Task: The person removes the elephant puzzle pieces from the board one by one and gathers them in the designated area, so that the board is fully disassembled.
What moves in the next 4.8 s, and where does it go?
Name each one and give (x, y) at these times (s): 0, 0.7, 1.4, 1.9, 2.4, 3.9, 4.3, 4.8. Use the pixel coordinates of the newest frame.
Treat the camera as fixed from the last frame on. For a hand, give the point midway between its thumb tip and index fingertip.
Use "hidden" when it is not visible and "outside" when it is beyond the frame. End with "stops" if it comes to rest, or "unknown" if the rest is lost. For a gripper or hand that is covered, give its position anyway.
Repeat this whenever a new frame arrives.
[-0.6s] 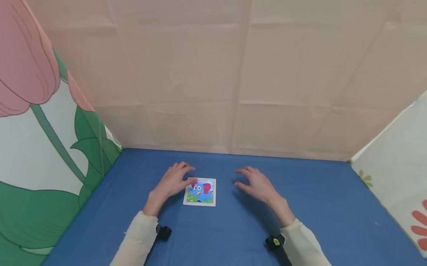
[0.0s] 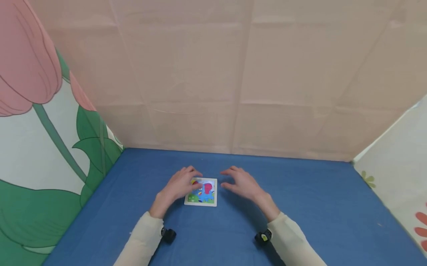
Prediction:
left hand: (211, 182) (213, 186) (214, 187) (214, 188) stops
right hand: (229, 180) (221, 182) stops

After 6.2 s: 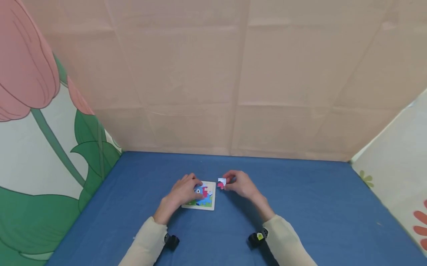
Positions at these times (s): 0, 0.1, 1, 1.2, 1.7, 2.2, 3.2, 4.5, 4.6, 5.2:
corner puzzle piece with red ear and pale sky: (222, 183) (224, 183) (246, 183) (249, 184) (256, 184) stops
right hand: (232, 183) (235, 183) (256, 183) (260, 183) (266, 183) (269, 184) (266, 180) (238, 181) (235, 182) (223, 184)

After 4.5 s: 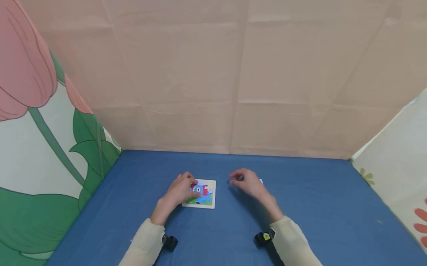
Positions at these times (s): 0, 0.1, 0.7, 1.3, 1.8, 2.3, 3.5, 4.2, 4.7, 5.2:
pale blue edge puzzle piece with red tabs: hidden hidden (201, 184) (201, 184) (201, 184) (201, 183) (202, 182) (212, 181) (219, 181) (225, 181)
right hand: (238, 180) (235, 180) (223, 183) (214, 184) (214, 185) (214, 185) (215, 181) (226, 181) (232, 180) (238, 179)

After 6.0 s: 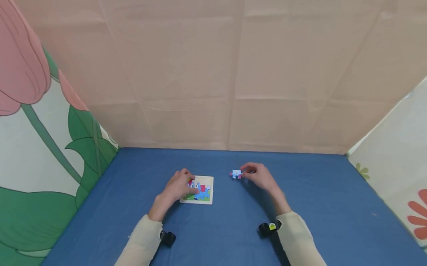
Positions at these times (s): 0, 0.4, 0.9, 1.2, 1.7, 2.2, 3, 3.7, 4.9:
right hand: (249, 172) (254, 174) (255, 175) (255, 174) (256, 174) (253, 172) (239, 174) (225, 176) (203, 182)

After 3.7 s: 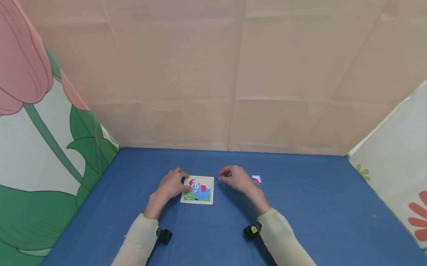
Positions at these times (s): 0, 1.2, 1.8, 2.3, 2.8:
right hand: (226, 177) (203, 183) (202, 184) (202, 183) (204, 181)

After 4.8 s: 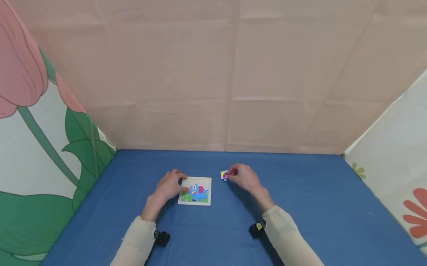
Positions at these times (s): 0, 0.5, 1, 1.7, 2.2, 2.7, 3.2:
left hand: (196, 184) (196, 185) (196, 184) (196, 185) (198, 185) (204, 189) (205, 191)
right hand: (236, 176) (240, 179) (238, 175) (225, 179) (218, 185) (214, 190) (214, 192)

